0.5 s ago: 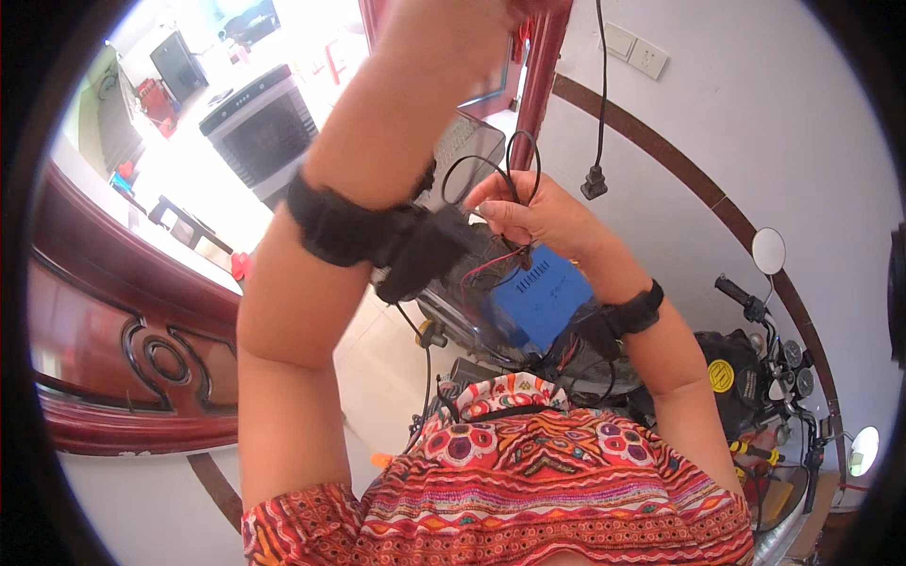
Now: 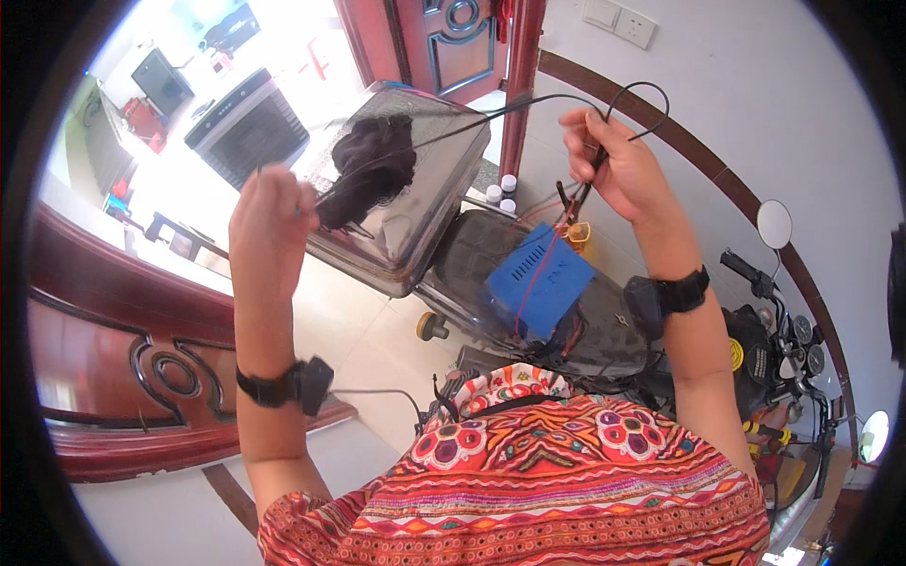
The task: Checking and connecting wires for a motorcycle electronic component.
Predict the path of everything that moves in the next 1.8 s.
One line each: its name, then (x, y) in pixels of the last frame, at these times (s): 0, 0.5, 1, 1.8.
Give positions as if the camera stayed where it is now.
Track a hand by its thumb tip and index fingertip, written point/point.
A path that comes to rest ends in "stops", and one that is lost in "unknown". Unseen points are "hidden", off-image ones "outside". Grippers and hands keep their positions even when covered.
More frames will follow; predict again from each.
black power cord bundled with red and black leads: (545, 98) (474, 132) (464, 151) (511, 141)
left hand: (263, 174)/(286, 184) (224, 234)/(241, 235) (199, 284)/(211, 289) (375, 250)/(399, 231)
right hand: (593, 111)/(567, 124) (611, 102)/(584, 102) (627, 111)/(609, 113) (545, 133)/(529, 155)

